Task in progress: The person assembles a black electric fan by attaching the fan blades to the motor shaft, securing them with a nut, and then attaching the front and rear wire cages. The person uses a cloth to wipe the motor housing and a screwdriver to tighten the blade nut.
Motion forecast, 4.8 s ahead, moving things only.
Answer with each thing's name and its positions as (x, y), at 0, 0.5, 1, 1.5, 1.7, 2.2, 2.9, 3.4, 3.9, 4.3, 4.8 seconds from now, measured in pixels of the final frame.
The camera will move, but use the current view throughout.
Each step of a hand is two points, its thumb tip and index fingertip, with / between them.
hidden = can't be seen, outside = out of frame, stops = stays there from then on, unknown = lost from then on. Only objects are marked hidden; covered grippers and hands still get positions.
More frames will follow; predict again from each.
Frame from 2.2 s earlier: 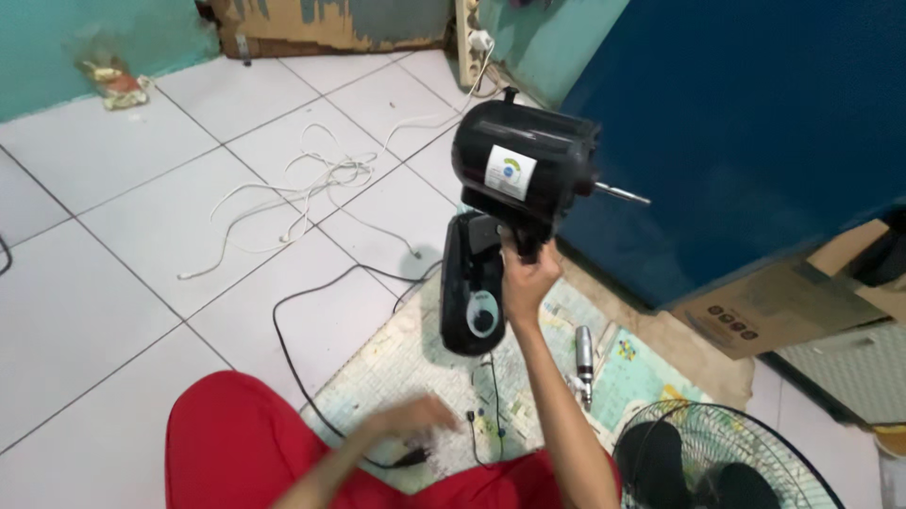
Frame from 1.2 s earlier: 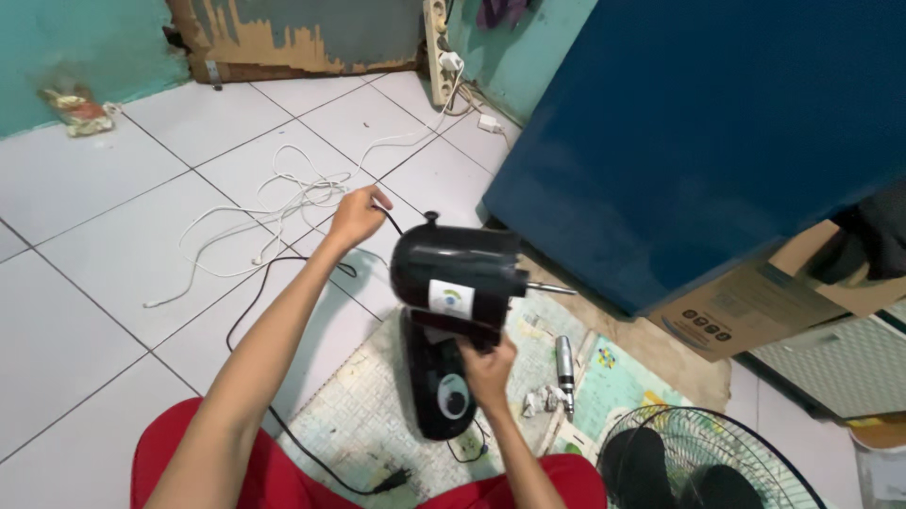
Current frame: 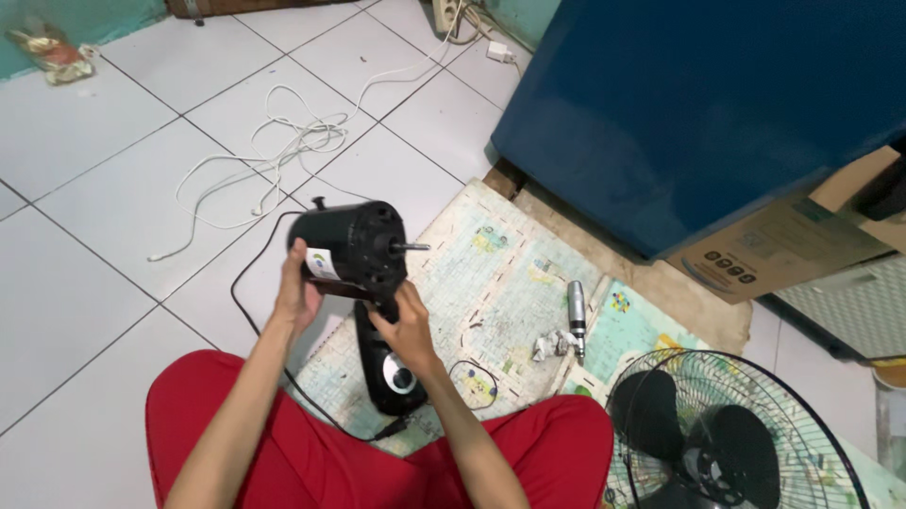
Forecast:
black fan motor with base: (360, 274) (397, 272) (393, 282) (401, 286) (399, 287) (395, 286) (394, 284) (394, 284) (399, 286) stops
crumpled white cloth: (553, 345) (553, 345) (553, 345) (539, 330) (540, 334) (542, 332) (398, 241) (405, 270) (421, 283) (431, 230) (425, 241)
left hand: (298, 243)/(327, 234) (338, 251)/(368, 241) (335, 263)/(373, 252) (347, 266)/(378, 261) (346, 266)/(378, 260) (342, 267)/(375, 258) (348, 267)/(380, 261) (346, 266)/(378, 258) (348, 267)/(381, 259) stops
right hand: (373, 308)/(381, 283) (405, 308)/(415, 283) (460, 323)/(480, 281) (534, 344)/(545, 320) (540, 342)/(547, 329) (539, 336)/(549, 322) (408, 262)/(405, 232) (421, 302)/(411, 268) (446, 308)/(432, 284) (471, 246)/(449, 230) (450, 259)/(430, 254)

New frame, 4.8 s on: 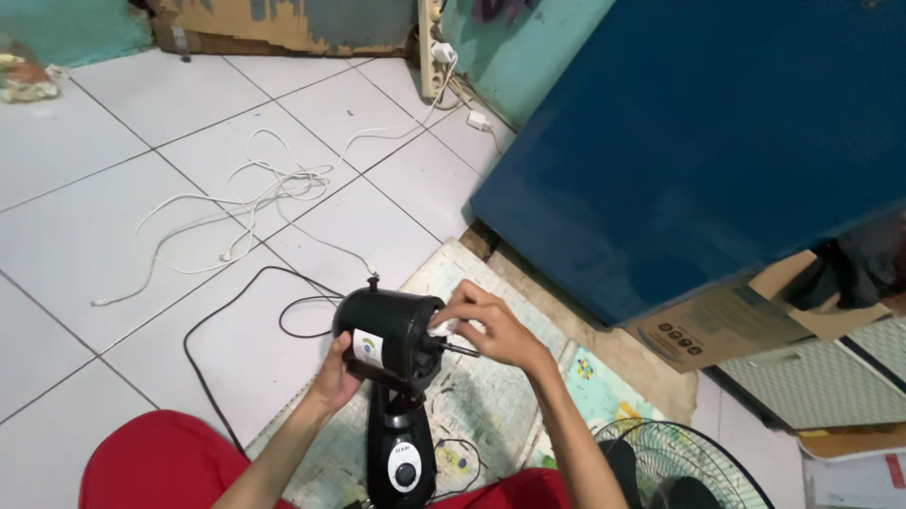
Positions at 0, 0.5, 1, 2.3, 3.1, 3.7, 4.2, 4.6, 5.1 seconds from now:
crumpled white cloth: (439, 320) (441, 355) (445, 378) (417, 386) (447, 305) (450, 296) (458, 298) (469, 323) (479, 325)
right hand: (455, 334)/(437, 328) (441, 361)/(439, 351) (445, 381)/(447, 367) (418, 390)/(418, 375) (441, 300)/(441, 284) (434, 291)/(454, 293) (443, 300)/(462, 297) (452, 323)/(473, 326) (456, 321)/(460, 305)

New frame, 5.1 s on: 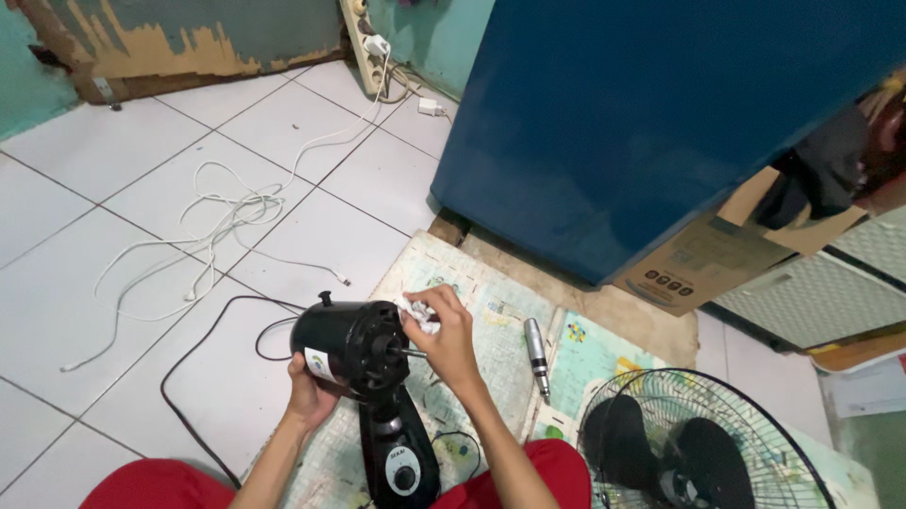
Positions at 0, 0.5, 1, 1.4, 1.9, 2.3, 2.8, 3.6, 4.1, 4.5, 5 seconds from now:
crumpled white cloth: (418, 315) (435, 344) (428, 341) (415, 386) (411, 395) (368, 372) (379, 348) (404, 309) (386, 304) (398, 278) (432, 320)
right hand: (406, 315)/(408, 298) (425, 349)/(419, 328) (431, 359)/(417, 333) (405, 393)/(406, 372) (398, 398)/(407, 383) (368, 392)/(371, 359) (381, 365)/(384, 338) (403, 318)/(397, 300) (378, 313)/(371, 296) (392, 289)/(392, 283) (420, 328)/(425, 308)

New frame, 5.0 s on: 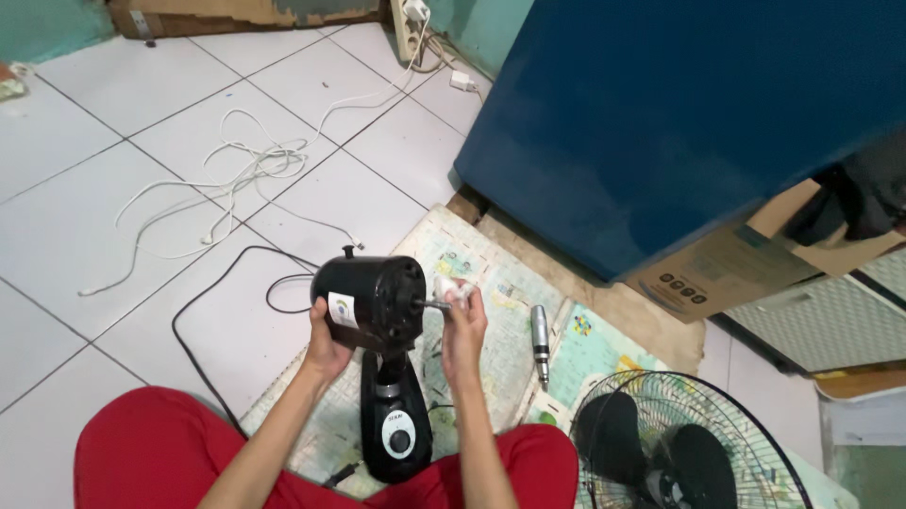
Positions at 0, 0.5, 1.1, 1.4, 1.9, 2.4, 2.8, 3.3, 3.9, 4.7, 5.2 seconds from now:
crumpled white cloth: (453, 293) (424, 352) (432, 327) (445, 329) (434, 299) (434, 326) (496, 315) (508, 304) (500, 300) stops
black rear wire cage: (674, 458) (674, 458) (674, 458) (674, 458) (674, 458) (674, 458) (674, 458) (674, 458) (674, 458) (674, 458) (703, 489)
left hand: (319, 300)/(354, 288) (315, 297)/(351, 287) (318, 316)/(355, 301) (323, 318)/(353, 303) (324, 317)/(353, 303) (325, 317)/(352, 300) (318, 315)/(353, 299) (303, 313)/(343, 299) (295, 308)/(336, 290) (320, 295)/(351, 277) (333, 297)/(358, 281)
right hand: (441, 300)/(447, 280) (415, 351)/(421, 333) (420, 321)/(428, 321) (434, 325)/(437, 317) (437, 313)/(432, 294) (436, 337)/(439, 318) (490, 316)/(503, 305) (505, 302)/(517, 295) (526, 330)/(545, 316) outside outside

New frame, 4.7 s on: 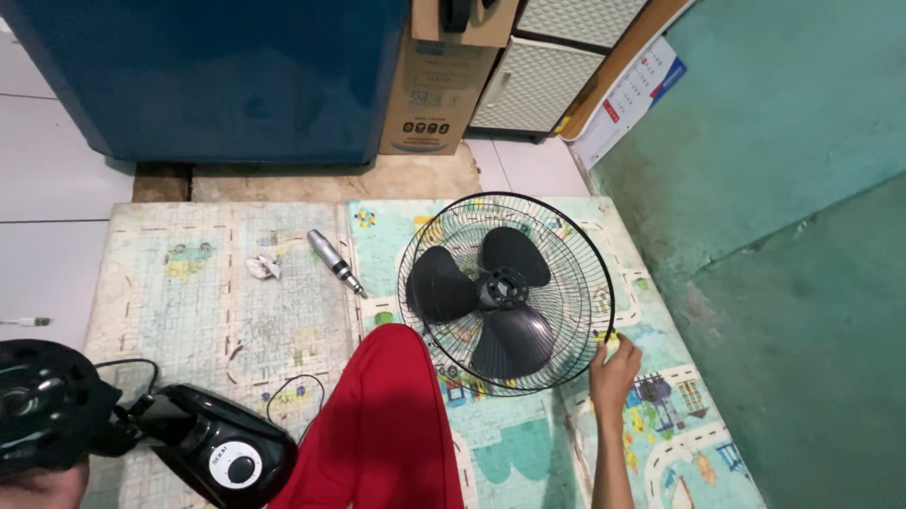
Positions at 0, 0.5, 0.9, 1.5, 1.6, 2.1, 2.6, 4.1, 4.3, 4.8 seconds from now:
black fan motor with base: (64, 417) (77, 415) (78, 406) (64, 406) (70, 395) (73, 389) (75, 390) (82, 393) (80, 393) (77, 383)
black rear wire cage: (504, 290) (505, 293) (518, 283) (451, 195) (393, 196) (110, 325) (68, 365) (56, 380) (53, 380) (7, 372)
left hand: outside/(6, 388) outside/(21, 386) outside/(17, 389) outside outside outside/(1, 374) outside/(12, 375) outside/(26, 371) outside/(23, 371) outside
right hand: (598, 343)/(617, 333) (592, 345)/(596, 350) (609, 341)/(597, 344) (568, 268)/(553, 266) (521, 248)/(506, 247) (289, 230)/(277, 239) (188, 203)/(179, 215) (121, 196)/(118, 193) (123, 196)/(114, 175) outside

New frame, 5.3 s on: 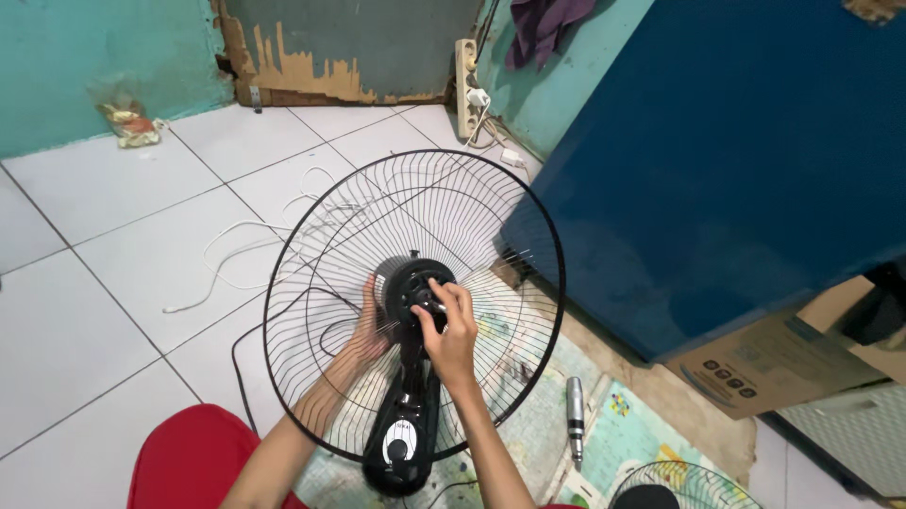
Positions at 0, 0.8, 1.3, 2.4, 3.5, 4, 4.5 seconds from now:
black fan motor with base: (411, 325) (416, 325) (419, 329) (417, 328) (419, 330) (411, 318) (389, 329)
black rear wire cage: (422, 300) (428, 295) (426, 297) (423, 295) (423, 293) (415, 287) (402, 300)
left hand: (363, 277)/(414, 281) (371, 280)/(418, 285) (371, 283)/(420, 287) (377, 295)/(422, 298) (380, 295)/(429, 306) (384, 295)/(420, 300) (382, 305)/(408, 310)
right hand: (419, 308)/(433, 281) (422, 312)/(442, 275) (419, 317)/(436, 271) (403, 314)/(435, 278) (446, 326)/(491, 289) outside outside

